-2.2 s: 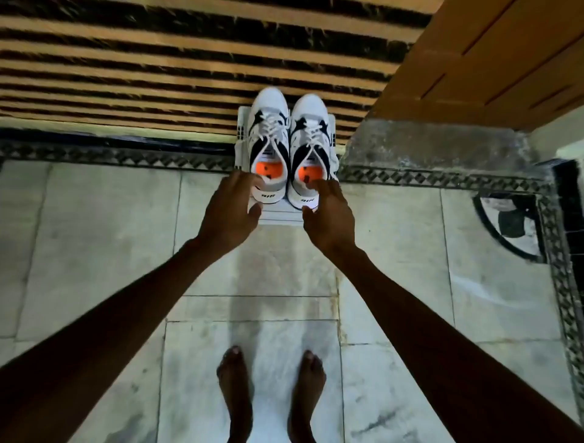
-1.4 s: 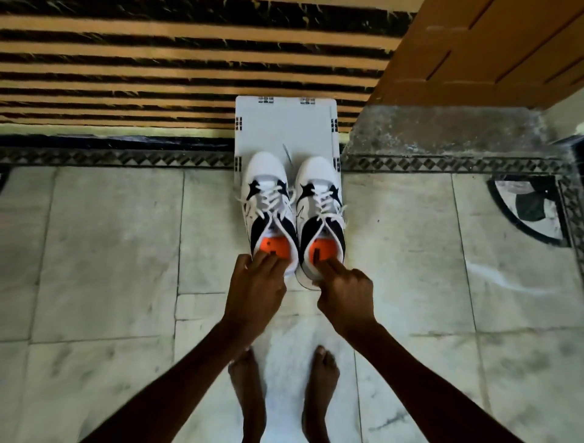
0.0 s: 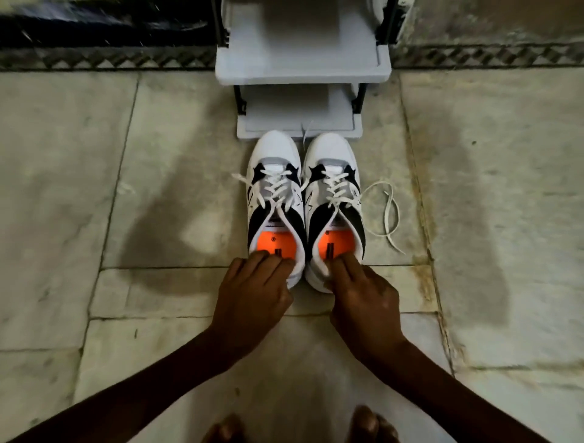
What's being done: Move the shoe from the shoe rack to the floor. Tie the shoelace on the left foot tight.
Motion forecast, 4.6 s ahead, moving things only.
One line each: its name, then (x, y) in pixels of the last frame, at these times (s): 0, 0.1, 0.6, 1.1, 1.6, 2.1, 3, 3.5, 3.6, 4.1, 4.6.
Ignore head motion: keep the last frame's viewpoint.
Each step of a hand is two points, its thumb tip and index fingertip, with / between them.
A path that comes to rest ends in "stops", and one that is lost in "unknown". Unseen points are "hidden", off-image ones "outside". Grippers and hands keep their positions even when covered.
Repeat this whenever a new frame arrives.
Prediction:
white and black sneaker: (276, 206) (276, 211) (271, 237) (269, 230) (268, 231) (255, 244) (255, 241) (259, 240) (259, 239) stops
white and black sneaker: (333, 209) (333, 213) (328, 233) stops
left hand: (281, 283)/(286, 263) (282, 285)/(286, 264) (256, 238)/(258, 236) (264, 226)/(255, 209) (258, 194)/(259, 206) (233, 138)/(245, 137) (261, 172)/(254, 165) (271, 182)/(266, 179) (274, 177)/(264, 169) (256, 170)/(241, 130) (251, 170)/(232, 107)
right hand: (345, 287)/(333, 263) (345, 284)/(336, 262) (307, 264)/(318, 244) (295, 248)/(294, 229) (272, 199)/(275, 213) (276, 152)/(266, 167) (267, 140)/(268, 167) (270, 145)/(273, 160) (269, 147)/(269, 159) (293, 155)/(283, 155) (302, 139)/(277, 151)

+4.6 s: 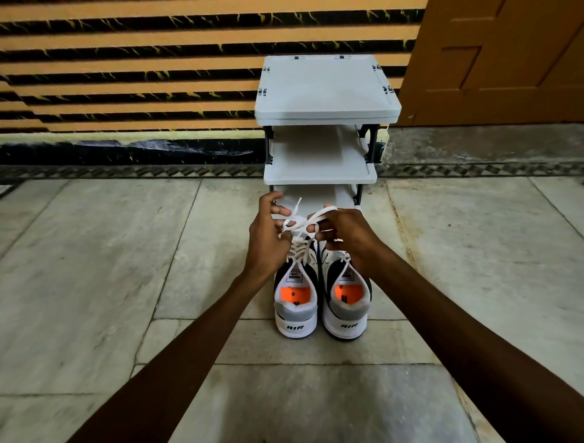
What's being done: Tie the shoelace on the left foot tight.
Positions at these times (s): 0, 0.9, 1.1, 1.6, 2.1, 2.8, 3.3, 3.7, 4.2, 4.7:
left hand: (290, 233)/(282, 194) (243, 267)/(243, 257) (282, 259)/(286, 254) (292, 267)/(290, 260) (265, 264)/(262, 267) (284, 247)/(291, 247) (297, 234)/(298, 229) (297, 233)/(293, 223) (304, 240)/(307, 226) (297, 247)/(308, 220)
right hand: (325, 212)/(309, 219) (363, 242)/(373, 238) (335, 244)/(330, 227) (307, 253)/(313, 258) (315, 261)/(324, 252) (313, 232)/(306, 242) (314, 222)/(308, 223) (307, 222)/(304, 230) (311, 237)/(306, 235) (307, 238)/(300, 233)

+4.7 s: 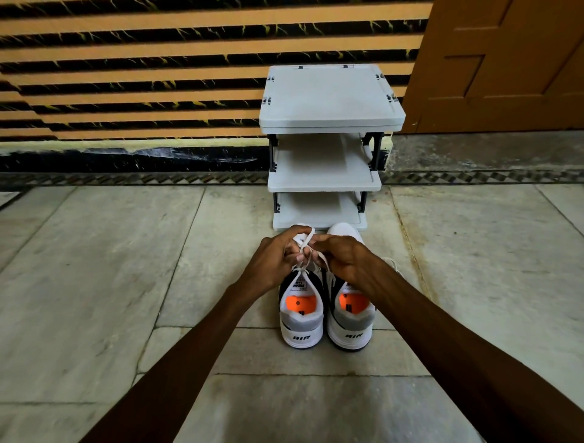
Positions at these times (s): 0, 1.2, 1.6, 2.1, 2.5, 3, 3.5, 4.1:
left hand: (300, 255)/(311, 228) (287, 253)/(301, 256) (297, 251)/(302, 249) (282, 249)/(279, 253) (275, 249)/(277, 248) (277, 247)/(273, 248) (272, 246)/(265, 232) (270, 250)/(263, 241)
right hand: (311, 246)/(303, 240) (308, 260)/(295, 244) (312, 258)/(306, 250) (323, 262)/(318, 256) (327, 257)/(324, 257) (317, 242)/(310, 258) (312, 261)/(310, 278) (314, 263)/(312, 280)

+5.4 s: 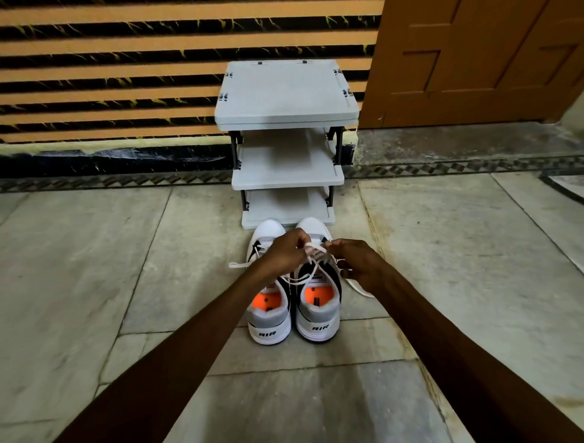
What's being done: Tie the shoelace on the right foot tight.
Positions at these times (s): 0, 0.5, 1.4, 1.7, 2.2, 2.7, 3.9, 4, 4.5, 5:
left hand: (310, 248)/(309, 248) (295, 196)/(301, 193) (305, 217)/(303, 214) (328, 242)/(318, 221) (330, 239)/(329, 231) (316, 233)/(322, 225) (280, 240)/(278, 227) (297, 243)/(300, 243) (308, 257)/(306, 257) (295, 255)/(297, 250)
right hand: (326, 248)/(321, 249) (326, 222)/(314, 226) (323, 213)/(321, 228) (324, 214)/(323, 227) (322, 223)/(324, 226) (325, 223)/(323, 225) (358, 261)/(367, 267) (345, 253)/(346, 251) (334, 259)/(335, 257) (328, 266)/(341, 256)

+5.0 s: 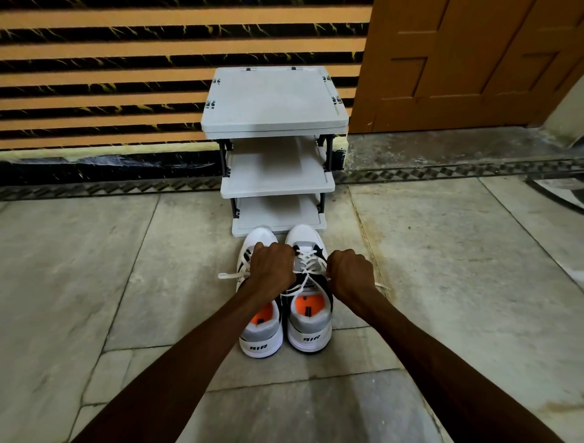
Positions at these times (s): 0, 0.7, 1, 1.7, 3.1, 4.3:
left hand: (286, 265)/(288, 259) (301, 236)/(307, 244) (306, 242)/(310, 242) (305, 251)/(309, 234) (303, 265)/(300, 236) (289, 256)/(287, 257)
right hand: (320, 275)/(333, 264) (322, 240)/(313, 253) (320, 244)/(314, 248) (315, 244)/(309, 241) (311, 264)/(313, 244) (324, 276)/(324, 277)

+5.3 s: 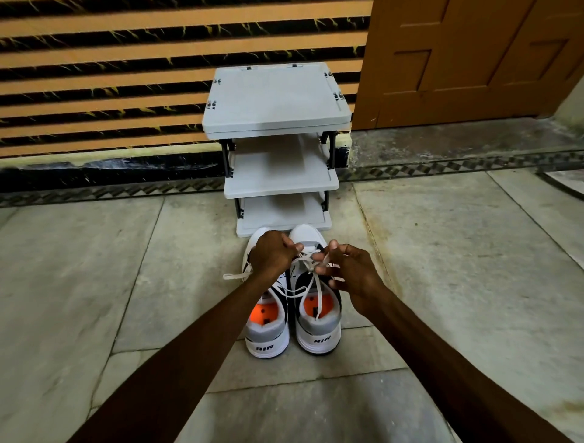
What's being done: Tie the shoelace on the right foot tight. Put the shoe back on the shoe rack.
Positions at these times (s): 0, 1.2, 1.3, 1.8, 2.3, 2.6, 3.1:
white and black sneaker: (266, 295) (266, 295) (266, 295) (264, 291) (265, 272) (239, 238) (226, 60)
white and black sneaker: (316, 289) (312, 290) (310, 292) (311, 293) (320, 273) (329, 234) (306, 38)
left hand: (304, 244)/(296, 253) (292, 245)/(282, 243) (285, 258)/(279, 258) (273, 333)/(277, 309) (267, 279)/(281, 255) (249, 205)/(250, 185) (224, 22)/outside
right hand: (330, 240)/(322, 252) (322, 285)/(322, 291) (305, 301)/(312, 296) (311, 342)/(309, 311) (315, 297)/(314, 259) (317, 252)/(343, 212) (289, 61)/outside

